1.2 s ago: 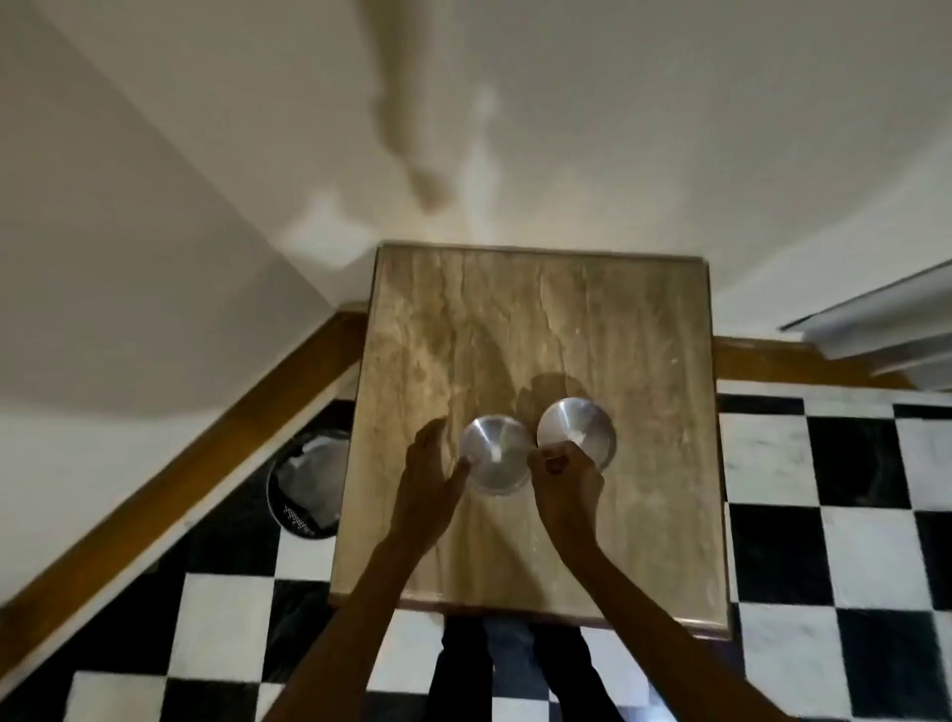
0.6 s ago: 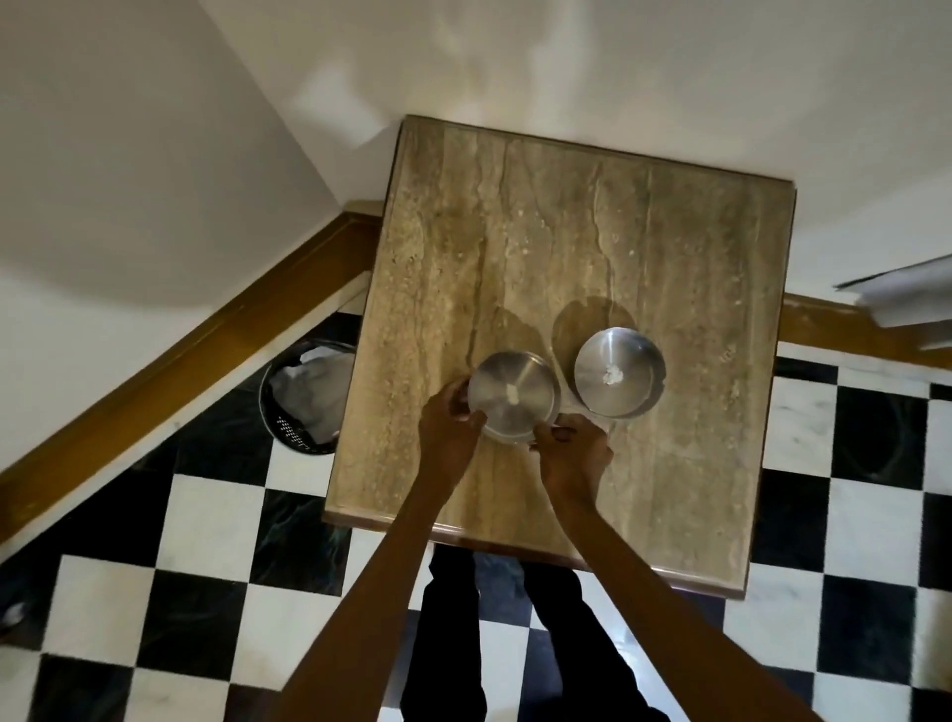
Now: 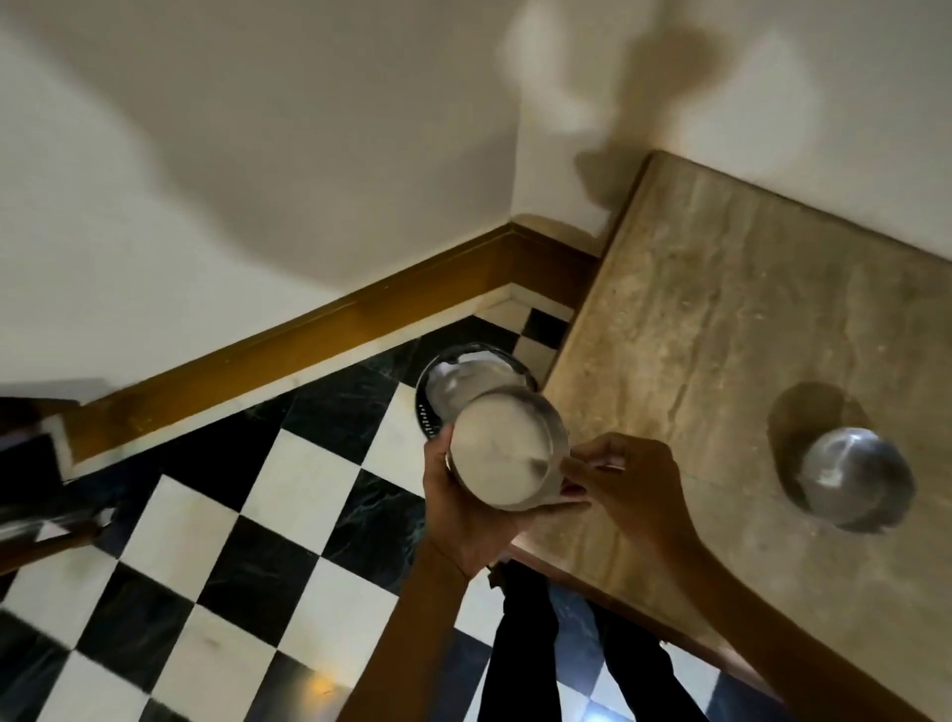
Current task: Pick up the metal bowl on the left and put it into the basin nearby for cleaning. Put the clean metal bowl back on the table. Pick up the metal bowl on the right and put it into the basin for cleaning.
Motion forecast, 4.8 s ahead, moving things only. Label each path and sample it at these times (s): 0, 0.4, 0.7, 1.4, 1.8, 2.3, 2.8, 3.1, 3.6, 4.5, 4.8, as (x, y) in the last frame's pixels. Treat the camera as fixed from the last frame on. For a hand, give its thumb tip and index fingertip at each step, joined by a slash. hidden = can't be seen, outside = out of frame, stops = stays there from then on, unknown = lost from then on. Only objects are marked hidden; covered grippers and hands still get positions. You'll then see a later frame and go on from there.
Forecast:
round metal bowl: (507, 448) (456, 404) (472, 398) (470, 388) (475, 389) (567, 476) (708, 390) (782, 313) stops
round metal bowl: (855, 479) (855, 479) (855, 479) (855, 479) (855, 479) (855, 479) (855, 479) (855, 479) (814, 477) (483, 412) (472, 404)
left hand: (466, 427)/(540, 419) (465, 371)/(469, 387) (498, 431)/(462, 372) (503, 428)/(462, 356) (505, 421)/(462, 357) (532, 412)/(562, 435) (689, 384)/(682, 382) (738, 325)/(742, 336) (797, 459)/(784, 454) (441, 382)/(495, 386) (464, 365)/(472, 383)
right hand: (560, 469)/(570, 470) (497, 383)/(496, 377) (457, 390)/(473, 345) (456, 443)/(468, 383) (464, 445)/(469, 390) (612, 455)/(602, 437) (758, 413)/(762, 400) (836, 385)/(842, 367) (899, 491)/(902, 476) (536, 414)/(539, 393) (509, 380)/(502, 364)

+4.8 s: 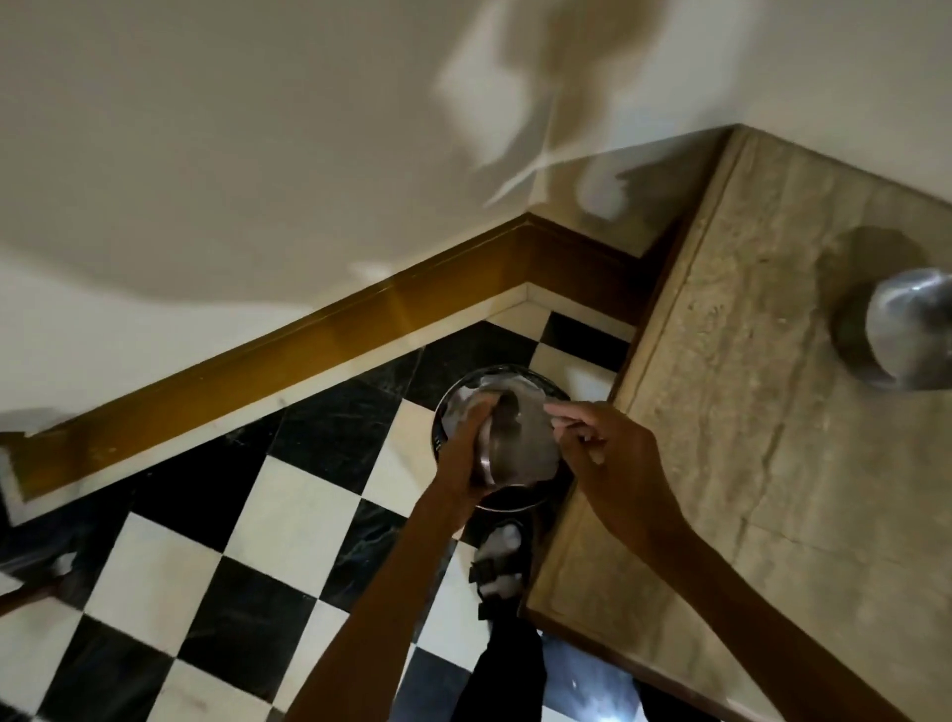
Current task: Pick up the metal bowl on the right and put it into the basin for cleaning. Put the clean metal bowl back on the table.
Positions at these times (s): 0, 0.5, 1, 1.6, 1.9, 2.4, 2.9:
round metal bowl: (500, 439) (503, 436) (513, 424) (505, 431) (554, 449) (819, 511) (950, 411)
left hand: (496, 399)/(501, 415) (535, 484)/(493, 388) (542, 458)/(502, 372) (554, 469)/(500, 387) unknown
right hand: (566, 427)/(553, 405) (484, 505)/(504, 423) (482, 504)/(501, 424) (542, 459)/(552, 387) (643, 458)/(634, 411) (917, 577)/(923, 526) outside

